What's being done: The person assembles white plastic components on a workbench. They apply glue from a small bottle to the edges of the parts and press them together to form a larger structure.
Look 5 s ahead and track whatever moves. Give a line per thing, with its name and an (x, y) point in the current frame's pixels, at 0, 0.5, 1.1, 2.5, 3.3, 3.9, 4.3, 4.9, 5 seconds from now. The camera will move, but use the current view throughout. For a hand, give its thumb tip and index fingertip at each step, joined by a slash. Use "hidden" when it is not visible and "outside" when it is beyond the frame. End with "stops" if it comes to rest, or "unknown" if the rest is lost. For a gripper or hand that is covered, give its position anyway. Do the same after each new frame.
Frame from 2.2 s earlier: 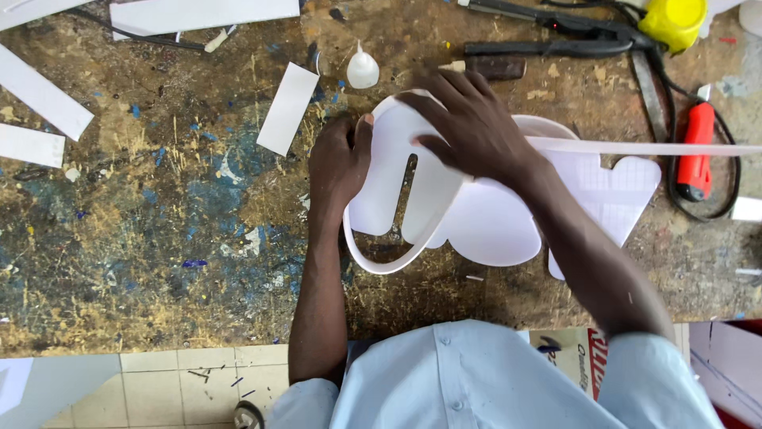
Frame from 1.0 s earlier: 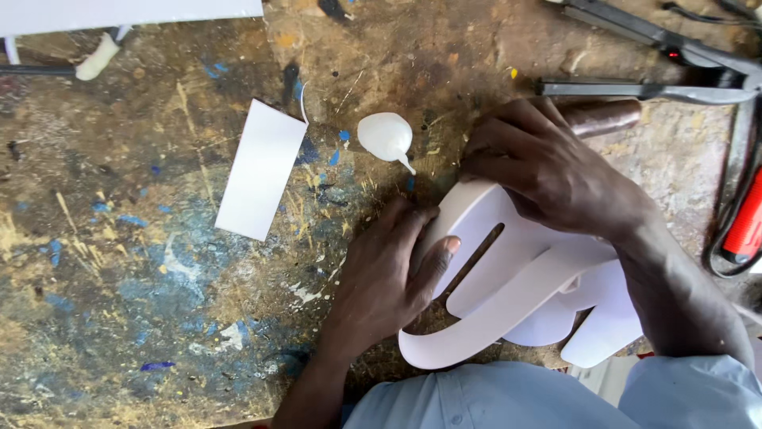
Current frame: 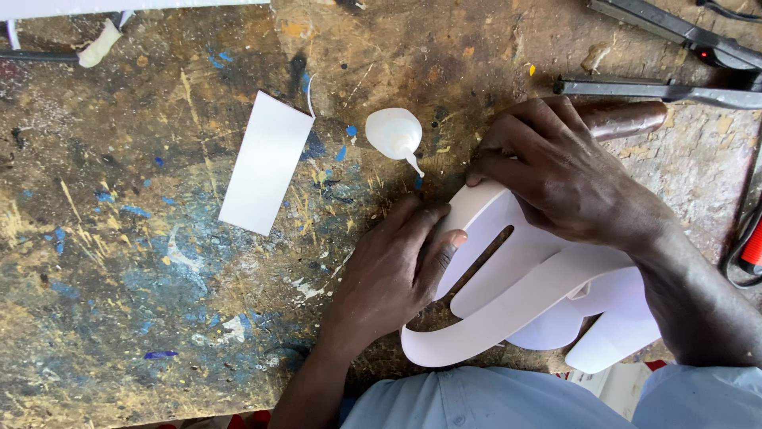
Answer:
small white glue bottle: (393, 132) (393, 132) (393, 132) (550, 253) (542, 254) (551, 250) (552, 241) (567, 245) (568, 248)
white plastic letter shape with curved edge strip: (533, 272) (539, 281) (551, 322) (566, 328) (565, 330) (579, 336) (578, 325) (570, 311) (565, 316)
left hand: (458, 239)/(451, 216) (462, 239)/(456, 212) (468, 260)/(464, 223) (480, 249)/(458, 242) (481, 252)/(464, 244) (501, 266)/(484, 215) (495, 257)/(478, 236) (496, 246)/(476, 208) (500, 252)/(479, 204)
right hand: (513, 168)/(473, 168) (508, 181)/(481, 157) (472, 229)/(460, 134) (530, 276)/(552, 259) (517, 276)/(547, 264) (529, 265)/(557, 259) (537, 257)/(570, 254) (553, 260)/(588, 256) (553, 263)/(586, 253)

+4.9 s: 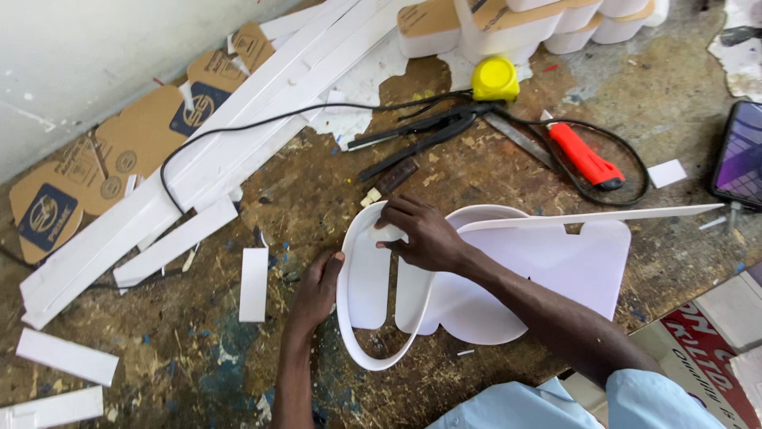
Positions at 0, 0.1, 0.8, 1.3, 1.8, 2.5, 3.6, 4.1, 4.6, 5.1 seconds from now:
small white glue bottle: (388, 234) (388, 234) (391, 235) (390, 239) (390, 234) (413, 206) (425, 189) (422, 189) (414, 197) (383, 232)
white plastic letter shape with curved edge strip: (458, 280) (458, 285) (458, 286) (461, 285) (458, 284) (472, 270) (477, 268) (477, 268) (473, 273) (451, 294)
left hand: (341, 250)/(351, 247) (341, 251)/(349, 244) (340, 254)/(353, 262) (341, 253)/(353, 265) (341, 252)/(347, 269) (362, 218)/(368, 243) (363, 216)/(366, 248) (363, 218)/(364, 247) (363, 224)/(365, 254) (336, 270)/(353, 275)
right hand: (380, 243)/(382, 228) (375, 243)/(380, 228) (373, 245)/(379, 229) (374, 249)/(378, 232) (373, 244)/(378, 226) (400, 213)/(407, 199) (413, 192)/(415, 167) (410, 195)/(414, 168) (408, 205)/(406, 176) (374, 241)/(368, 221)

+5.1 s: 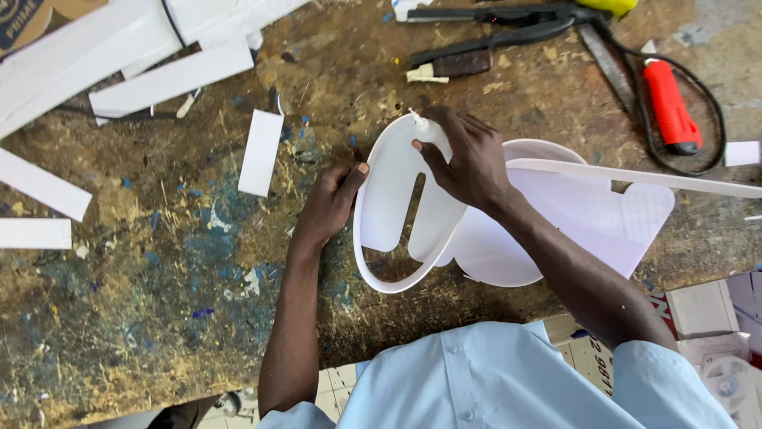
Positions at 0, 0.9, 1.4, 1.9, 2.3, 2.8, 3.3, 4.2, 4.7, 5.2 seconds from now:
small white glue bottle: (430, 133) (341, 109) stops
white plastic letter shape with curved edge strip: (482, 220) (441, 192) (415, 187) (415, 188) (413, 189) (413, 185) (411, 189) (408, 187) (411, 187) (429, 189)
left hand: (361, 163)/(373, 176) (350, 168)/(372, 177) (350, 176)/(362, 184) (360, 206)/(362, 194) (357, 208)/(359, 188) (360, 216)/(350, 216) (360, 209)/(362, 214) (360, 209)/(360, 213) (355, 214)/(363, 204) (354, 212)/(355, 227)
right hand: (419, 139)/(421, 113) (376, 130)/(376, 113) (388, 156)/(360, 161) (391, 155)/(367, 162) (379, 155)/(361, 168) (370, 173)/(360, 179) (368, 170)/(356, 178) (361, 169)/(351, 177) (359, 165)/(358, 173) (366, 164)/(360, 178)

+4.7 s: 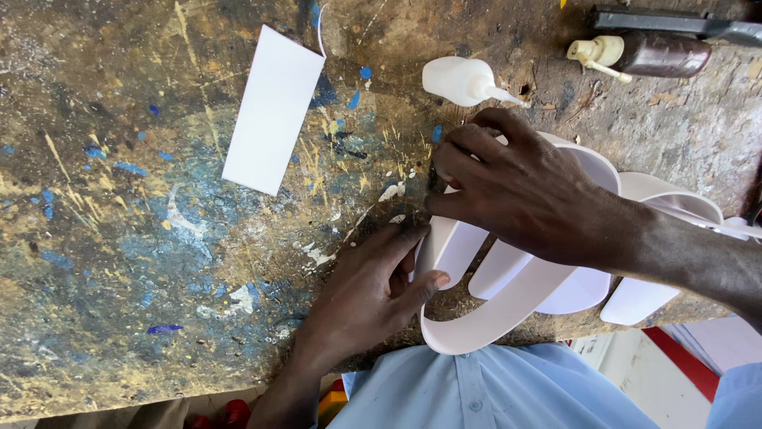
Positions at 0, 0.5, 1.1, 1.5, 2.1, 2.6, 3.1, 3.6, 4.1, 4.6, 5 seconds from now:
small white glue bottle: (458, 80) (458, 80) (458, 80) (479, 54) (705, 194) (739, 208) (708, 217) (693, 216) (675, 218) (677, 209) (692, 208)
white plastic letter shape with curved edge strip: (548, 272) (570, 278) (608, 286) (622, 281) (649, 244) (655, 261) (669, 262) stops
left hand: (445, 276)/(442, 238) (450, 281)/(428, 276) (491, 274)/(462, 210) (496, 249)/(488, 232) (546, 168)/(518, 144) (563, 177)/(535, 145) (570, 176)/(538, 146) (572, 174)/(541, 141) (571, 175)/(540, 146) (561, 173)/(536, 151) (562, 176)/(538, 151)
right hand: (451, 181)/(450, 198) (466, 185)/(450, 206) (509, 155)/(580, 109) (460, 100)/outside (671, 200)/(741, 171) (712, 212)/(753, 186) (677, 222)/(714, 199) (663, 217)/(701, 199) (644, 219)/(683, 204) (647, 207)/(690, 196) (664, 202)/(712, 188)

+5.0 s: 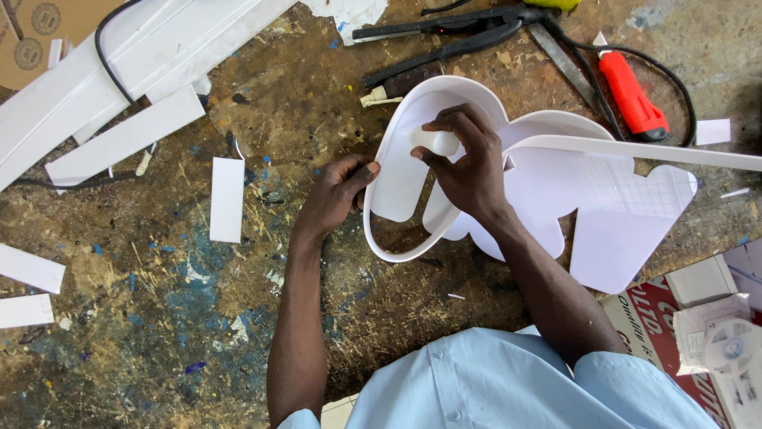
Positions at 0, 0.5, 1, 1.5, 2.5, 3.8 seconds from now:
small white glue bottle: (436, 142) (428, 156) (425, 168) (421, 174) (423, 167) (313, 132)
right hand: (410, 145)/(426, 125) (408, 164)/(414, 145) (403, 178)/(407, 160) (398, 186)/(402, 167) (401, 183)/(408, 161) (439, 152)/(433, 140)

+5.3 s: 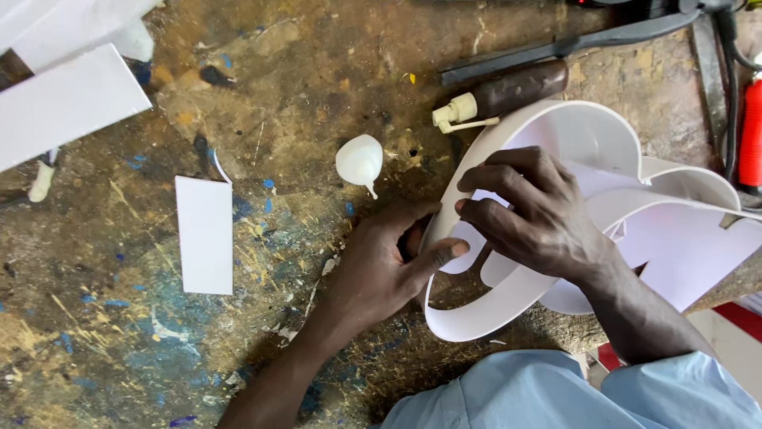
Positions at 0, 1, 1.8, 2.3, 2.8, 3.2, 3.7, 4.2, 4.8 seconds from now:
white plastic letter shape with curved edge strip: (583, 226) (575, 224) (583, 221) (573, 214) (568, 211) (568, 208) (565, 208) (565, 210) (594, 227)
left hand: (462, 247)/(455, 211) (437, 275)/(420, 238) (429, 279)/(428, 241) (434, 279)/(430, 257) (432, 279)/(430, 247) (437, 277)/(427, 243) (439, 279)/(426, 238) (435, 274)/(429, 239) (444, 260)/(426, 256)
right hand: (468, 210)/(465, 206) (460, 203)/(467, 208) (468, 196)/(454, 203) (459, 209)/(460, 206) (463, 205)/(448, 204) (456, 214)/(448, 205) (454, 205)/(442, 198) stops

